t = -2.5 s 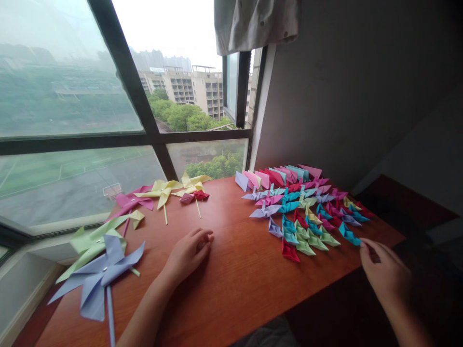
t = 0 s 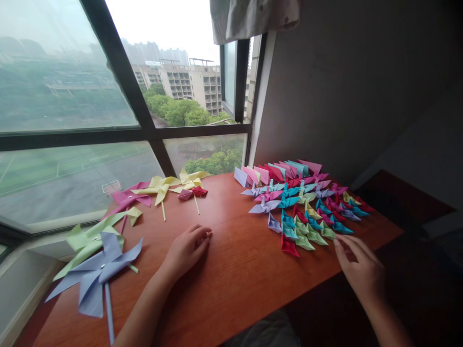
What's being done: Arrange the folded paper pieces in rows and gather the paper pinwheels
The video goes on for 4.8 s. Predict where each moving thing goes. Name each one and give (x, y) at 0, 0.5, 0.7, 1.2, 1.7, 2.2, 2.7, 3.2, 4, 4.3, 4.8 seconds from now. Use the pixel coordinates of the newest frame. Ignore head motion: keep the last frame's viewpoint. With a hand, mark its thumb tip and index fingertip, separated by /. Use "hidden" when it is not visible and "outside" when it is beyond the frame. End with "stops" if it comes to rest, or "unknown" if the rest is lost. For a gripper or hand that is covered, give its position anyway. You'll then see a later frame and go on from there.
pink paper boat: (186, 195) (186, 195) (186, 195) (186, 195) (186, 197) (184, 201) (217, 228) (221, 232) (336, 214) (366, 228) (353, 226)
left hand: (207, 239)/(212, 236) (208, 236)/(212, 232) (198, 221)/(201, 218) (182, 197)/(181, 188) (189, 201)/(187, 199) (190, 205)/(190, 201) (217, 219)/(221, 223) (223, 224)/(229, 226) (214, 220)/(216, 221) (218, 222)/(218, 224) (220, 225)/(219, 225)
right hand: (338, 243)/(336, 237) (267, 251)/(260, 246) (245, 252)/(237, 248) (245, 250)/(239, 247) (246, 249)/(239, 247) (246, 250)/(239, 248) (245, 248)/(238, 244) (235, 242)/(229, 240) (353, 229)/(350, 223) (379, 238)/(377, 234) (365, 233)/(362, 230)

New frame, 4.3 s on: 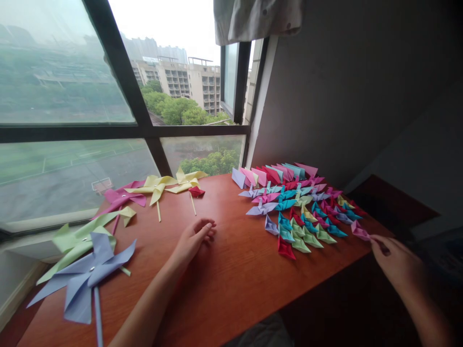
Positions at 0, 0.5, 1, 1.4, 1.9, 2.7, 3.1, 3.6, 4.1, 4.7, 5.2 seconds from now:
pink paper boat: (360, 231) (347, 229) stops
yellow paper boat: (127, 214) (127, 214) (127, 214) (127, 214) (127, 214) (127, 214) (127, 211) (157, 208) (233, 237) (231, 248) (232, 247)
left hand: (216, 224)/(215, 225) (217, 227)/(216, 227) (217, 227)/(216, 227) (216, 227)/(216, 227) (216, 228)/(216, 227) (135, 217)/(126, 207) (144, 220)/(136, 213) (162, 215)/(164, 208) (227, 245)/(235, 245) (225, 239)/(229, 239) (225, 243)/(226, 248)
right hand: (372, 241)/(370, 238) (359, 237)/(355, 233) (356, 237)/(353, 231) (355, 236)/(352, 231) (335, 232)/(333, 224) (237, 257)/(226, 252) (238, 255)/(228, 250) (238, 254)/(229, 249) (245, 242)/(241, 236) (246, 243)/(241, 241) (245, 244)/(241, 243)

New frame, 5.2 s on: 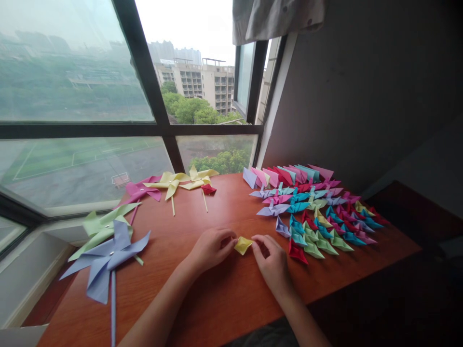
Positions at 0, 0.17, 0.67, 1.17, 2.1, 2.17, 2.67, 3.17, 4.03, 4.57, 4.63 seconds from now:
yellow paper boat: (243, 245) (242, 246) (244, 243) (378, 232) stops
red paper boat: (208, 190) (208, 190) (208, 190) (208, 190) (208, 190) (208, 190) (208, 190) (208, 190) (207, 190) (217, 203) (219, 206)
left hand: (236, 241)/(237, 245) (235, 239)/(236, 244) (234, 235)/(236, 237) (235, 237)/(236, 239) (235, 236)/(236, 240) (235, 236)/(236, 240) (235, 236)/(236, 240) (234, 236)/(236, 239) (221, 231)/(225, 232) (213, 214)/(214, 213) (211, 212)/(213, 212)
right hand: (256, 243)/(251, 242) (255, 244)/(250, 243) (258, 247)/(253, 247) (397, 247)/(397, 243) (388, 241)/(389, 241) (387, 241)/(389, 241) (389, 243)/(390, 241) (326, 210)/(322, 206) (208, 194)/(211, 192) (221, 208)/(219, 201) (223, 212)/(221, 204)

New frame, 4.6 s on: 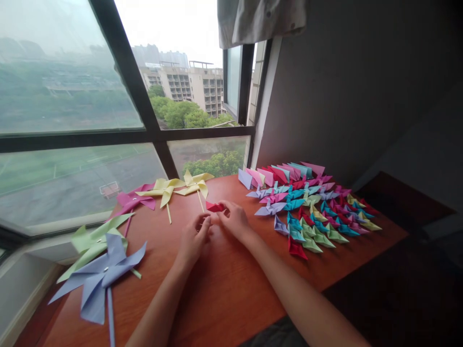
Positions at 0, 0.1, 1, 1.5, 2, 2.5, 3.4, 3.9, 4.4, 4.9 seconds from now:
red paper boat: (215, 207) (217, 210) (232, 232) (284, 233) hidden hidden (378, 221) stops
left hand: (211, 219)/(212, 218) (210, 217)/(211, 217) (225, 230)/(225, 230) (225, 230)/(226, 230) (226, 232)/(227, 231) (227, 231)/(227, 231) (226, 232)/(227, 231) (225, 231)/(226, 231) (225, 233)/(228, 233) (200, 219)/(202, 216)
right hand: (218, 212)/(216, 205) (221, 216)/(219, 208) (245, 233)/(239, 235) (299, 241)/(293, 237) unknown

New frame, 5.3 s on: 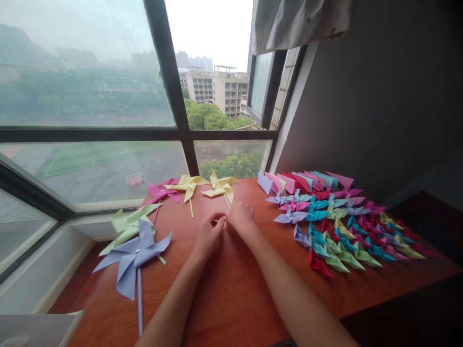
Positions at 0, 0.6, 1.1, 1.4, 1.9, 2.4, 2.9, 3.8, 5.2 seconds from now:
yellow paper pinwheel: (226, 186) (241, 192) (244, 187) (242, 187) (237, 189) (228, 199) (230, 199) (242, 184) (243, 182)
left hand: (224, 218)/(227, 217) (229, 223)/(232, 220) (230, 225)/(233, 222) (230, 225)/(233, 223) (230, 226)/(234, 224) (219, 219)/(220, 210) (224, 226)/(226, 215) (236, 232)/(240, 220) (236, 234)/(242, 226)

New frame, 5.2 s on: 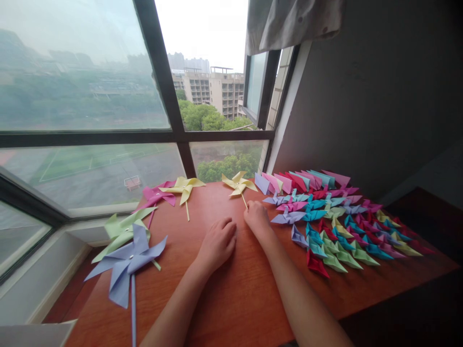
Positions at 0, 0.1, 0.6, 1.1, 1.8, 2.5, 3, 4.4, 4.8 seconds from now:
lavender paper pinwheel: (131, 257) (131, 257) (131, 257) (131, 257) (131, 257) (140, 254) (225, 199) (247, 194) (248, 193)
right hand: (249, 209)/(248, 208) (249, 208)/(247, 208) (249, 205)/(246, 205) (247, 211)/(246, 207) (244, 241)/(238, 239) (245, 242)/(238, 242) (245, 241)/(238, 239) (261, 228)/(253, 226) (254, 231)/(247, 229)

